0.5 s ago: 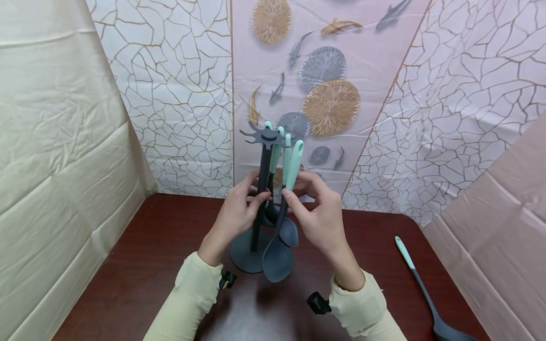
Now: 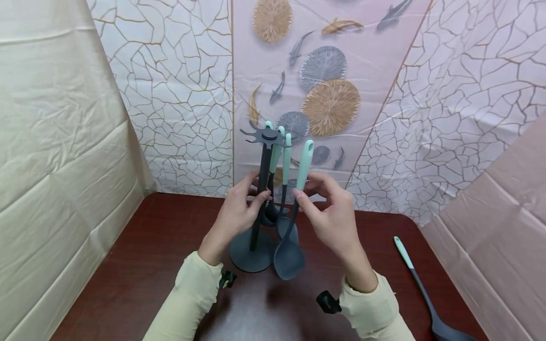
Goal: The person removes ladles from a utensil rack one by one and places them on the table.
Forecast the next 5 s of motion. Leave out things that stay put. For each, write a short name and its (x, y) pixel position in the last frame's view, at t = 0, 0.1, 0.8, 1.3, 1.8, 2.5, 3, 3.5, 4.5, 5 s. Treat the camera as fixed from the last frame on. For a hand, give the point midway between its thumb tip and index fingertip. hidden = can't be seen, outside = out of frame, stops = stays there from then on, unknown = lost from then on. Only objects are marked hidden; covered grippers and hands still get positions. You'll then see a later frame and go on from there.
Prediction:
gray ladle with mint handle: (296, 207) (299, 206) (311, 209) (318, 210) (326, 207) (335, 209) (344, 211) (350, 212) (363, 223) (370, 230)
right hand: (302, 184) (305, 184) (315, 187) (322, 187) (339, 176) (346, 179) (354, 182) (361, 182) (368, 191) (377, 195)

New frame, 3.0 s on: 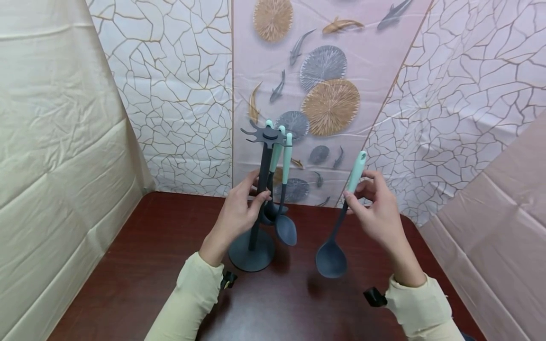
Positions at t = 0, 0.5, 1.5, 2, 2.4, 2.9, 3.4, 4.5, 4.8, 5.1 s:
gray ladle with mint handle: (344, 211) (350, 212) (362, 223) (370, 229) (373, 232) (377, 240) (380, 252) (384, 266) (387, 269) (388, 273)
right hand: (354, 182) (361, 181) (368, 190) (377, 195) (378, 198) (379, 207) (379, 216) (381, 232) (383, 236) (383, 240)

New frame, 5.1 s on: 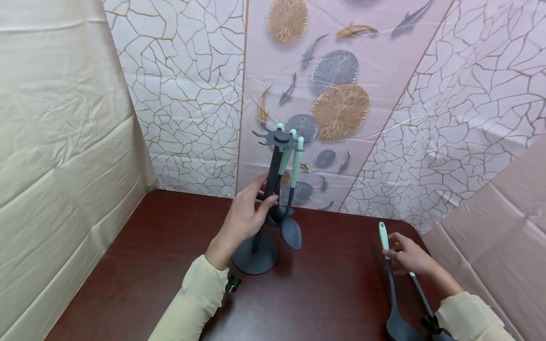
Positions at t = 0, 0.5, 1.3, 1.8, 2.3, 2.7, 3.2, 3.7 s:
gray ladle with mint handle: (392, 279) (395, 285) (397, 289) (397, 292) stops
right hand: (387, 246) (389, 251) (389, 258) (387, 262) stops

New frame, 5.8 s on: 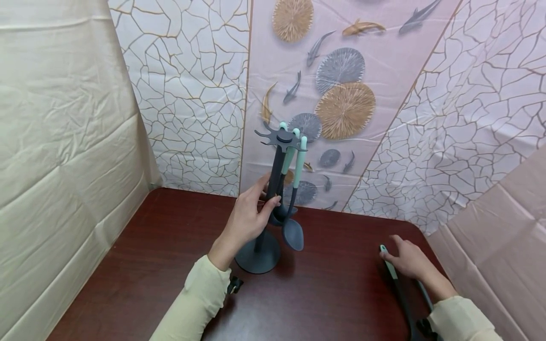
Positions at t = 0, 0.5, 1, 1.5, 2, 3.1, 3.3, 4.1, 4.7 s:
right hand: (389, 243) (383, 234) (374, 228) (372, 227) (374, 221) (372, 208) (369, 207) (350, 200) (341, 187)

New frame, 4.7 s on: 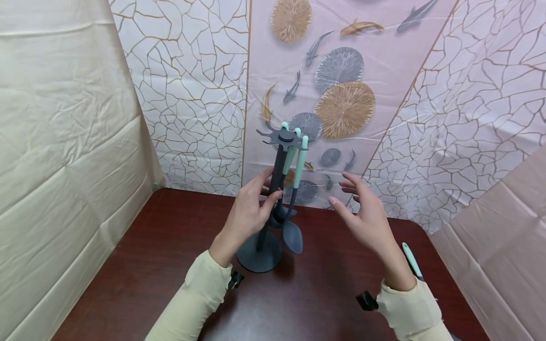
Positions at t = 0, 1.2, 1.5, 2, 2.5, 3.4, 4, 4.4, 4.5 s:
right hand: (341, 185) (308, 174) (304, 173) (303, 171) (300, 177) (301, 181) (305, 181) stops

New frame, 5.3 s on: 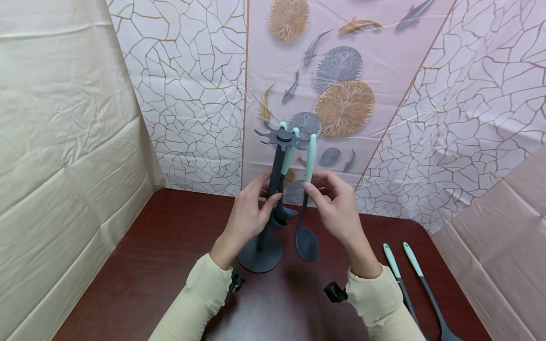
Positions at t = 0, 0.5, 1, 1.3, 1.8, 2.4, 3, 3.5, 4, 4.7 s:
gray serving spoon with mint handle: (306, 195) (307, 197) (310, 197) (316, 196) (321, 195) (330, 198) (336, 201) (342, 206) (345, 212) (351, 221)
right hand: (310, 180) (311, 181) (315, 181) (322, 175) (331, 173) (342, 175) (347, 178) (352, 183) (353, 187) (357, 193)

